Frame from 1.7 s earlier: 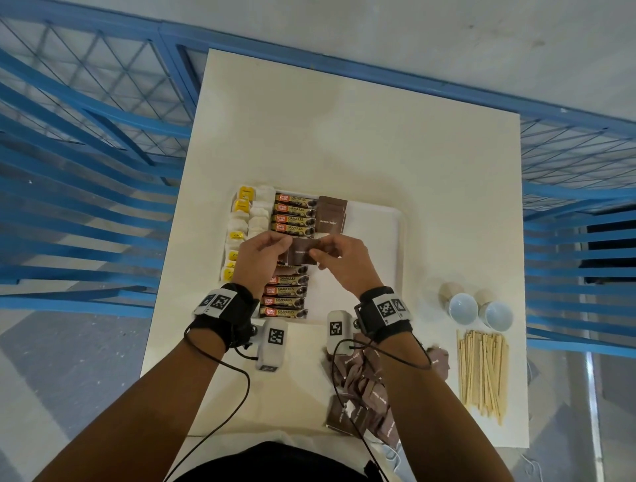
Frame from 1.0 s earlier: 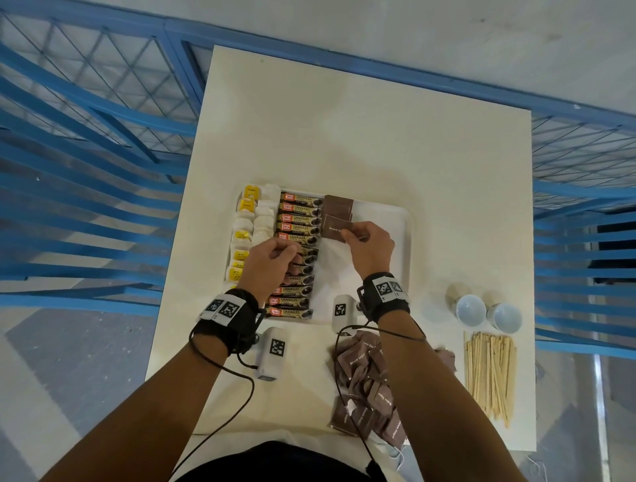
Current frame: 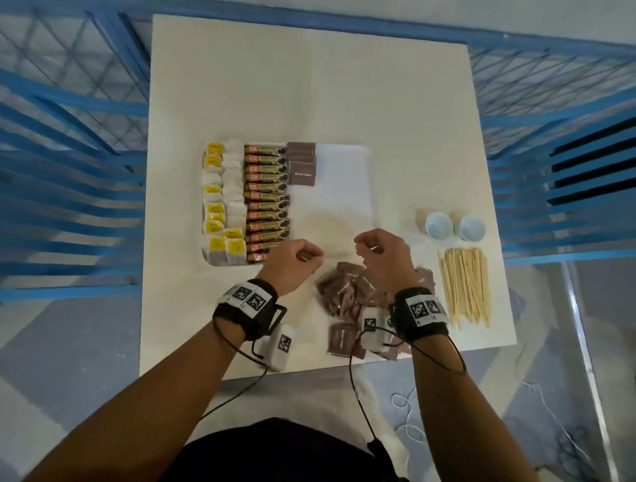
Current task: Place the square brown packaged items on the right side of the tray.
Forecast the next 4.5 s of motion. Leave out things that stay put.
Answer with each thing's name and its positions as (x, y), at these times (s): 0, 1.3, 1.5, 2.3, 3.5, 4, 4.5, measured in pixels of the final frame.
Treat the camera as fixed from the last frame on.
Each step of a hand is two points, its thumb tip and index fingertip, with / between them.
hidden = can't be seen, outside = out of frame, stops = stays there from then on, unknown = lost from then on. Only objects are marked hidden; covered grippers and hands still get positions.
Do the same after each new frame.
bunch of square brown packets: hidden (320, 276) (319, 264) (283, 226) (279, 190) (265, 194) (249, 202)
square brown packet: hidden (379, 275) (384, 257) (310, 211) (303, 189) (311, 175) (301, 175)
left hand: (321, 260)/(321, 256) (313, 279)/(308, 275) (320, 271)/(317, 262) (295, 227)/(292, 212) (288, 183)/(283, 172) (270, 183)/(263, 177) (254, 194)/(247, 189)
right hand: (361, 245)/(356, 241) (379, 281)/(377, 277) (380, 265)/(382, 263) (308, 228)/(318, 217) (320, 177)/(314, 182) (316, 181)/(321, 182) (308, 179)/(313, 177)

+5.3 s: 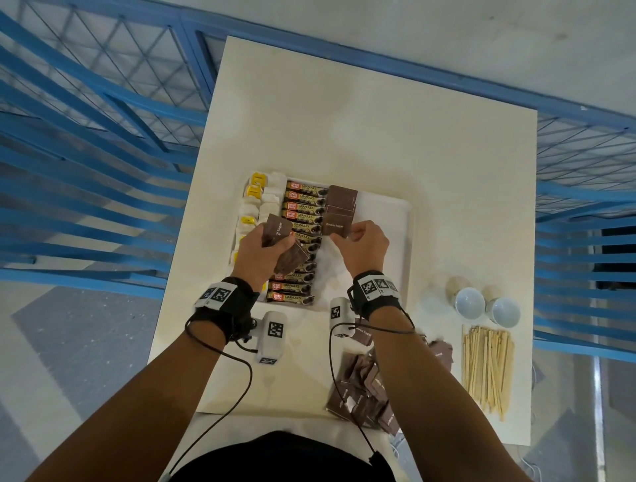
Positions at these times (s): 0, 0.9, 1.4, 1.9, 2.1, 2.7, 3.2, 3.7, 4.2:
bunch of square brown packets: (285, 244) (297, 243) (300, 250) (292, 250) (290, 249) (289, 248) (294, 249) stops
square brown packet: hidden (310, 240) (319, 241) (338, 237) (336, 234) stops
left hand: (294, 236)/(288, 229) (303, 251)/(306, 231) (309, 249)/(303, 235) (295, 250)/(290, 237) (291, 249)/(286, 236) (293, 245)/(288, 234) (307, 251)/(300, 239) (304, 241)/(296, 235) (309, 251)/(299, 237)
right hand: (331, 234)/(349, 231) (311, 247)/(320, 246) (324, 238)/(330, 231) (341, 239)/(340, 231) (339, 238)/(343, 228) (344, 234)/(353, 222) (320, 244)/(321, 242) (321, 249)/(323, 245) (338, 236)/(333, 234)

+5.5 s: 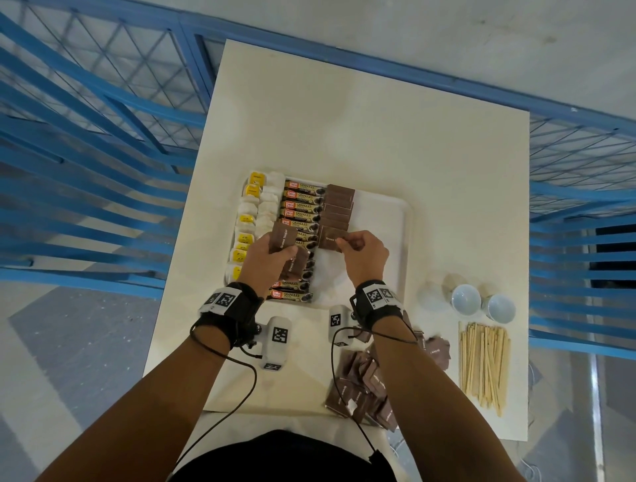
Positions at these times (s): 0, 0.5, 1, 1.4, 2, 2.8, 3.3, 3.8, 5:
bunch of square brown packets: (288, 249) (296, 256) (303, 271) (304, 276) (299, 285) (297, 278) (295, 263) (294, 267) (289, 268)
square brown packet: hidden hidden (308, 238) (314, 248) (335, 245) (333, 245) (332, 236) hidden hidden
square brown packet: hidden hidden hidden hidden hidden hidden (313, 264) (312, 253) (332, 251)
left hand: (294, 249)/(293, 241) (299, 253)/(300, 243) (307, 244)/(307, 245) (303, 244)/(307, 245) (298, 273)/(307, 265) (298, 276)/(303, 259) (304, 262)/(300, 253) (292, 241)/(301, 246) (291, 261)/(294, 254)
right hand: (340, 237)/(345, 239) (350, 235)/(352, 234) (326, 236)/(326, 235) (320, 237)/(322, 239) (345, 247)/(347, 246) (341, 245)/(349, 246) (320, 248)/(320, 249) (328, 246)/(328, 245) (335, 255)/(344, 254)

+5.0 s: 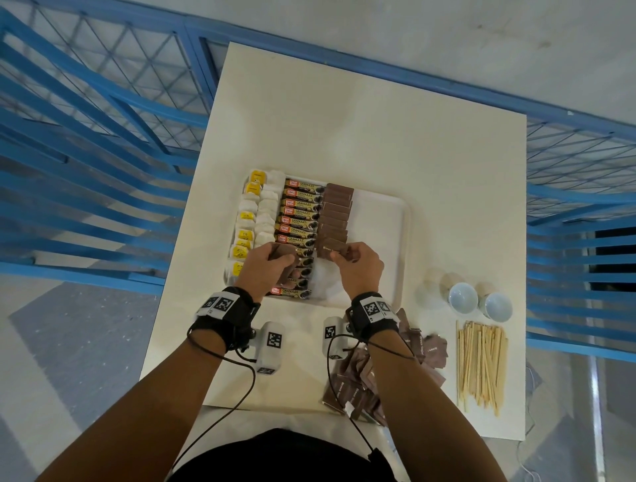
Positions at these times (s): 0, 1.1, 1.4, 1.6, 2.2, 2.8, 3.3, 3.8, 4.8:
square brown packet: hidden (303, 255) (312, 258) (312, 261) (328, 258) (328, 258) hidden hidden hidden
square brown packet: hidden hidden hidden hidden hidden hidden (304, 262) (317, 270) (330, 277)
left hand: (291, 257)/(294, 251) (311, 264)/(307, 254) (298, 248)/(301, 249) (297, 250)/(300, 252) (288, 254)/(297, 260) (290, 276)/(300, 262) (306, 272)/(308, 262) (306, 258)/(312, 259) (310, 284)/(312, 286)
right hand: (334, 252)/(342, 251) (316, 248)/(317, 250) (322, 249)/(322, 247) (318, 258)/(322, 255) (334, 257)/(338, 257) (334, 254)/(346, 254) (314, 259)/(315, 255) (327, 259)/(327, 259) (336, 280)/(340, 277)

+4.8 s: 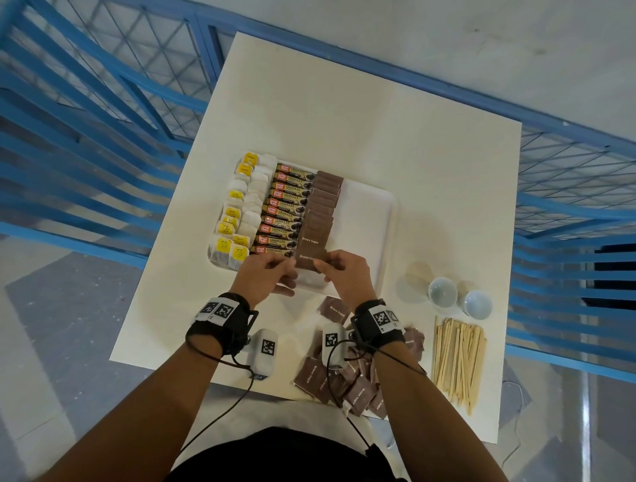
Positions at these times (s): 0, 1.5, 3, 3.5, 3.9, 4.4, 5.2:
bunch of square brown packets: hidden hidden (292, 313) (288, 310) (295, 320) (276, 301) (282, 288)
square brown packet: hidden hidden hidden hidden hidden (320, 310) (322, 294)
left hand: (291, 263)/(293, 266) (328, 356)/(324, 328) (290, 321)/(288, 312) (284, 316)/(290, 316) (296, 312)/(302, 308) (271, 300)/(286, 286) (283, 276)/(288, 291)
right hand: (316, 262)/(320, 260) (353, 354)/(357, 342) (324, 340)/(331, 308) (337, 315)/(339, 317) (314, 310)/(318, 303) (310, 318)/(328, 316) (335, 294)/(329, 289)

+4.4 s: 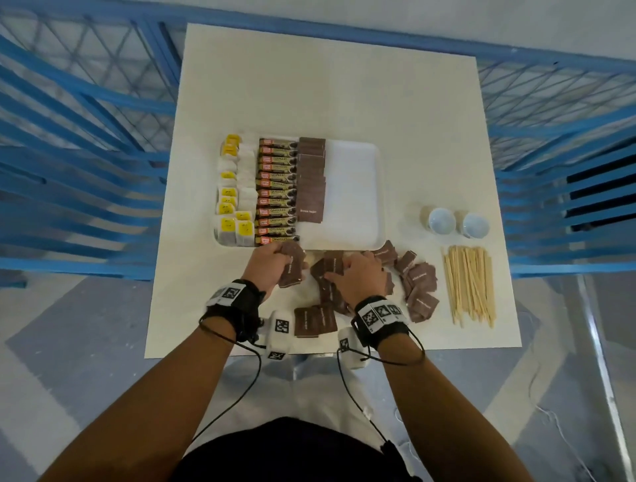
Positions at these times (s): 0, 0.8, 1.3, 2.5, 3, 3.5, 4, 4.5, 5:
bunch of square brown packets: (291, 263) (296, 243) (301, 217) (272, 247) (271, 252) (273, 252) (280, 244) stops
square brown packet: (334, 262) (334, 242) (322, 223) (315, 211) (312, 215) (311, 215) (309, 208) hidden hidden
square brown packet: hidden hidden hidden hidden hidden hidden (290, 229) (296, 224) (318, 221)
left hand: (287, 263)/(297, 248) (293, 234)/(302, 243) (311, 210)/(312, 212) (279, 213)/(284, 240) (271, 237)/(279, 238) (275, 239)/(281, 237) (290, 220)/(286, 223) (287, 219)/(285, 225) (281, 228)/(283, 231)
right hand: (326, 272)/(343, 268) (346, 239)/(339, 237) (326, 215)/(323, 214) (321, 215)/(327, 217) (314, 217)/(324, 216) (314, 217)/(328, 211) (297, 222)/(299, 224) (308, 222)/(311, 220) (323, 222)/(329, 222)

